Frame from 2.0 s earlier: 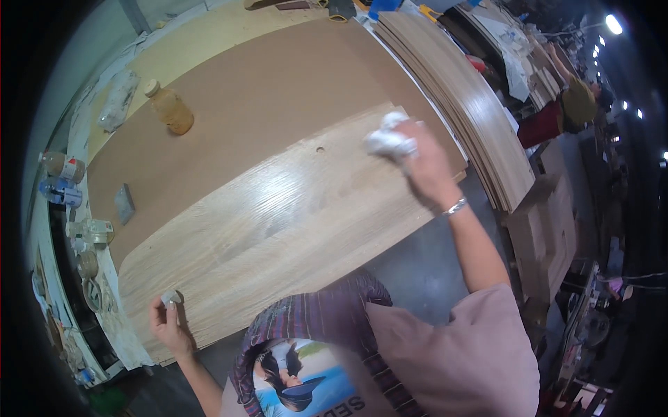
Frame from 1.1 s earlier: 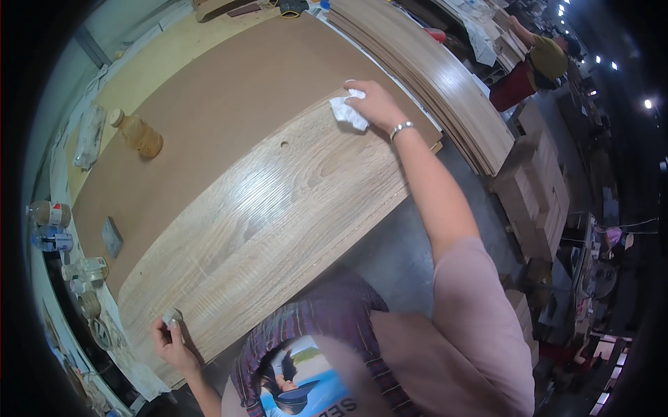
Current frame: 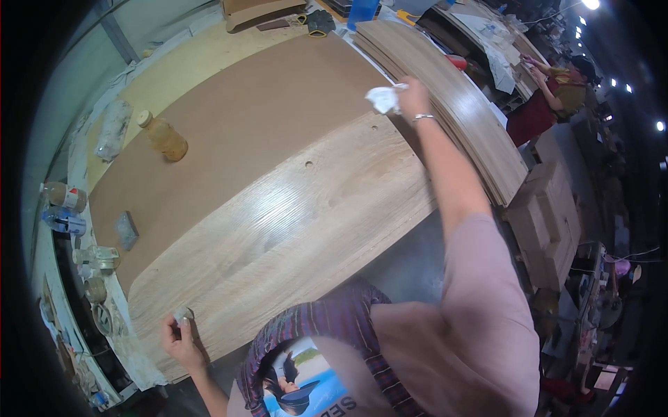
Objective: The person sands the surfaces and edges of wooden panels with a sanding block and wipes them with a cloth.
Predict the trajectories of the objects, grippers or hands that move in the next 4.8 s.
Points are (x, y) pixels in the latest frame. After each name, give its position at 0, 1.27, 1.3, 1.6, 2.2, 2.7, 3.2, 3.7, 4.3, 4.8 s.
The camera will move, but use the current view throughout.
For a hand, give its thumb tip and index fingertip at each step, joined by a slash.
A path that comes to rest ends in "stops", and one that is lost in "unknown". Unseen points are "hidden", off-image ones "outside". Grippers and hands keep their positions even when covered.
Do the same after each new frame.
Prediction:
white wiping cloth: (384, 99) (276, 300) (272, 302) (298, 295) (312, 284) (290, 296) (268, 300) (267, 303) (236, 327) (314, 278)
small grey sanding block: (184, 316) (169, 316) (168, 317) (179, 313) (142, 339) (187, 349) (206, 356) (215, 349) (193, 346) (171, 332)
left hand: (184, 320)/(180, 315) (168, 322)/(164, 313) (168, 323)/(164, 314) (179, 318)/(175, 309) (142, 343)/(139, 337) (191, 353)/(181, 348) (209, 358)/(202, 352) (215, 352)/(208, 347) (192, 348)/(183, 342) (174, 338)/(167, 331)
right hand: (397, 89)/(398, 84) (273, 333)/(259, 329) (267, 336)/(254, 333) (288, 309)/(278, 302) (325, 291)/(295, 277) (288, 303)/(275, 285) (258, 282)/(242, 279) (255, 283)/(245, 282) (229, 316)/(219, 318) (327, 286)/(298, 282)

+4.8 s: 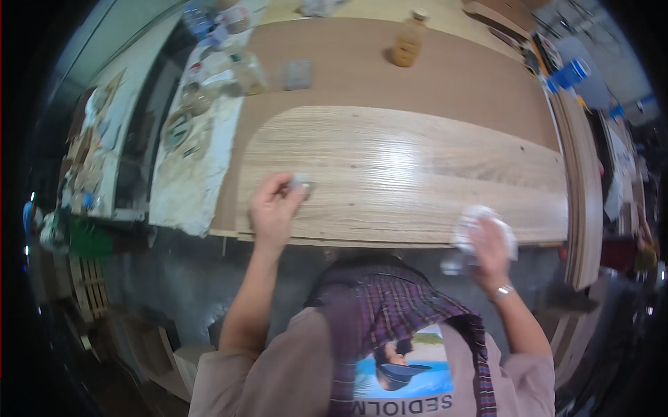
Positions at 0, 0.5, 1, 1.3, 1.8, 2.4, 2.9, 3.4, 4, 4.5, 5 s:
white wiping cloth: (478, 236) (541, 253) (532, 255) (558, 257) (593, 146) (524, 106) (398, 241) (366, 231) (284, 203) (275, 220) (220, 185)
small grey sanding block: (300, 182) (403, 114) (438, 134) (335, 56) (127, 265) (214, 225) (334, 178) (412, 144) (473, 122) (369, 124) (221, 157)
wood-grain panel with rounded corner: (407, 177) (415, 182) (424, 198) (431, 206) (389, 108) (376, 175) (384, 176) (384, 176) (385, 173) (321, 172) (300, 157)
left hand: (297, 190)/(294, 179) (404, 113)/(400, 110) (441, 139)/(434, 133) (329, 60)/(338, 59) (117, 280)/(123, 251) (211, 233)/(210, 217) (323, 189)/(321, 163) (357, 233)/(340, 187) (269, 199)/(246, 186) (266, 210)/(242, 190) (219, 175)/(211, 151)
right hand: (475, 249)/(470, 229) (509, 244)/(518, 221) (497, 244)/(500, 221) (517, 261)/(515, 236) (557, 134)/(579, 130) (471, 128)/(487, 124) (357, 199)/(343, 181) (413, 151)/(407, 146) (472, 123)/(476, 130) (368, 128)/(370, 120) (224, 161)/(220, 149)

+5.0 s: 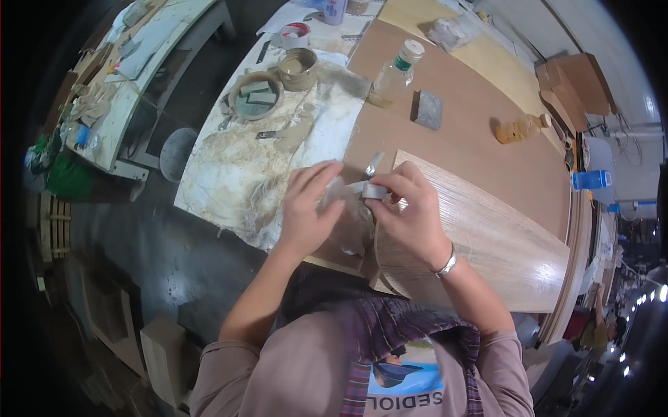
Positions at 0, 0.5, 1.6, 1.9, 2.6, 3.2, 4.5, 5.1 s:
white wiping cloth: (344, 217) (328, 203) (332, 207) (335, 211) (338, 205) (328, 209) (494, 236) (539, 252)
small grey sanding block: (374, 192) (287, 138) (286, 136) (321, 167) (428, 155) (444, 161) (549, 229) (571, 249)
left hand: (339, 201)/(344, 170) (282, 146)/(287, 133) (281, 137)/(285, 132) (307, 168)/(315, 157) (321, 226)/(327, 206) (302, 226)/(305, 203) (476, 250)/(490, 228) (530, 264)/(539, 247)
right hand: (376, 199)/(378, 183) (349, 214)/(345, 198) (340, 217)/(345, 213) (361, 183)/(363, 171) (422, 161)/(430, 154) (434, 160)/(444, 163) (547, 230)/(548, 231) (569, 248)/(572, 250)

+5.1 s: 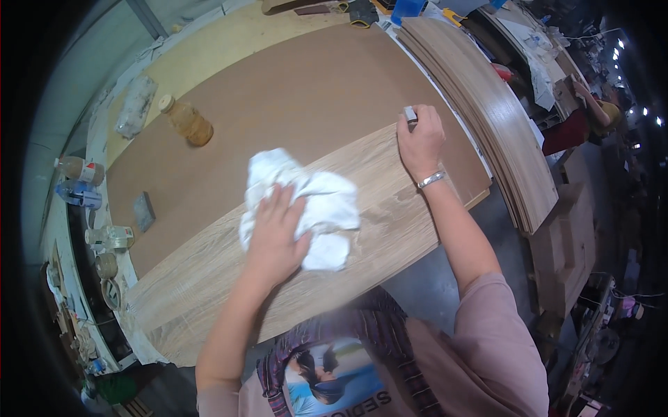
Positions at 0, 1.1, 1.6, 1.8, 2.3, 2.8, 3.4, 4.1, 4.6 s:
white wiping cloth: (303, 208) (127, 276) (129, 278) (127, 271) (126, 275) (126, 277) (121, 275) (120, 271) (122, 265)
small grey sanding block: (410, 115) (433, 107) (440, 111) (444, 110) (416, 106) (433, 123) (458, 167) (463, 199) (477, 216)
wood-grain panel with rounded corner: (313, 240) (277, 256) (296, 248) (313, 237) (313, 244) (318, 245) (310, 232) (296, 223) (302, 223)
left hand: (307, 234)/(302, 199) (123, 285)/(117, 281) (129, 287)/(125, 286) (125, 281)/(119, 281) (124, 283)/(119, 283) (124, 286)/(118, 285) (121, 283)/(114, 285) (120, 278)/(113, 281) (120, 275)/(115, 276)
right hand: (404, 117)/(413, 114) (423, 105)/(432, 105) (432, 109)/(437, 108) (434, 111)/(438, 108) (413, 107)/(416, 105) (431, 126)/(428, 119) (458, 174)/(460, 164) (459, 201)/(463, 190) (474, 216)/(480, 210)

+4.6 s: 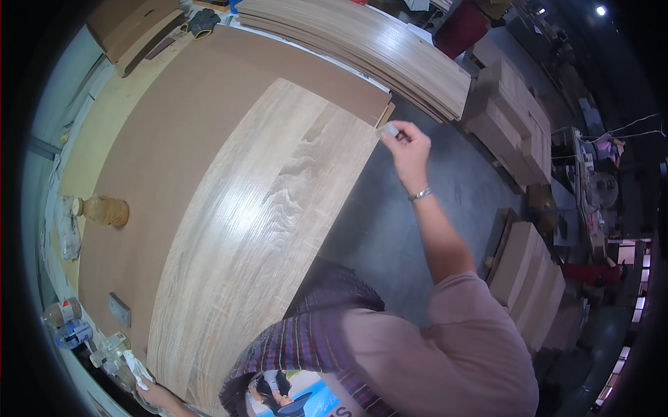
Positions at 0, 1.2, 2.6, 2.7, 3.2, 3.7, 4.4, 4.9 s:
white wiping cloth: (137, 368) (136, 369) (137, 369) (138, 368) (138, 369) (138, 369) (147, 347) (151, 350)
small grey sanding block: (387, 131) (392, 134) (388, 129) (389, 129) (369, 176) (352, 203) (259, 378) outside
wood-grain panel with rounded corner: (256, 235) (256, 231) (253, 234) (252, 234) (255, 236) (259, 237) (220, 324) (216, 332)
right hand: (384, 134)/(387, 125) (389, 138)/(391, 129) (395, 131)/(387, 124) (396, 130)/(389, 122) (368, 179)/(366, 169) (349, 208)/(352, 196) (259, 378)/(256, 375) (239, 414)/outside

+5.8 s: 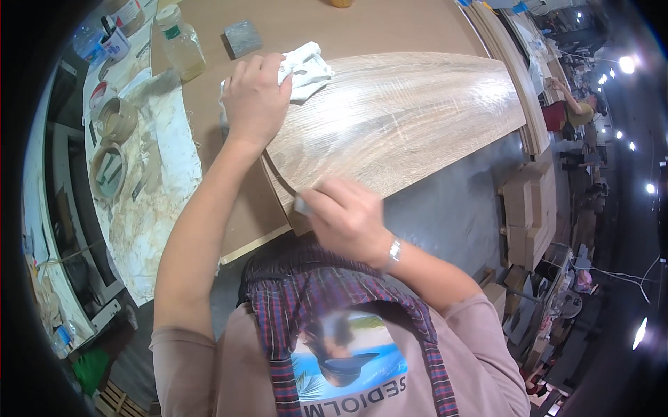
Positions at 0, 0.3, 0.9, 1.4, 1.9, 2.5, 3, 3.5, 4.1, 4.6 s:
white wiping cloth: (297, 73) (282, 65) (313, 146) (251, 267) (244, 284) (320, 180) (266, 92) (357, 161) (495, 127) (499, 126)
small grey sanding block: (303, 204) (413, 154) (405, 112) (273, 173) (254, 107) (360, 53) (347, 51) (485, 131) (497, 207) (531, 154)
wood-grain panel with rounded corner: (391, 120) (389, 117) (407, 115) (407, 115) (407, 115) (408, 111) (402, 118) (376, 98) stops
left hand: (287, 75)/(282, 62) (263, 72)/(260, 49) (295, 171)/(301, 152) (246, 283)/(235, 274) (241, 300)/(229, 292) (314, 209)/(308, 180) (251, 111)/(248, 77) (331, 201)/(362, 167) (481, 136)/(499, 128) (493, 139)/(502, 128)
right hand: (316, 204)/(306, 194) (408, 160)/(412, 148) (404, 111)/(405, 102) (286, 173)/(275, 164) (254, 107)/(247, 101) (357, 50)/(357, 49) (344, 50)/(343, 50) (485, 131)/(484, 125) (498, 207)/(498, 204) (533, 155)/(532, 152)

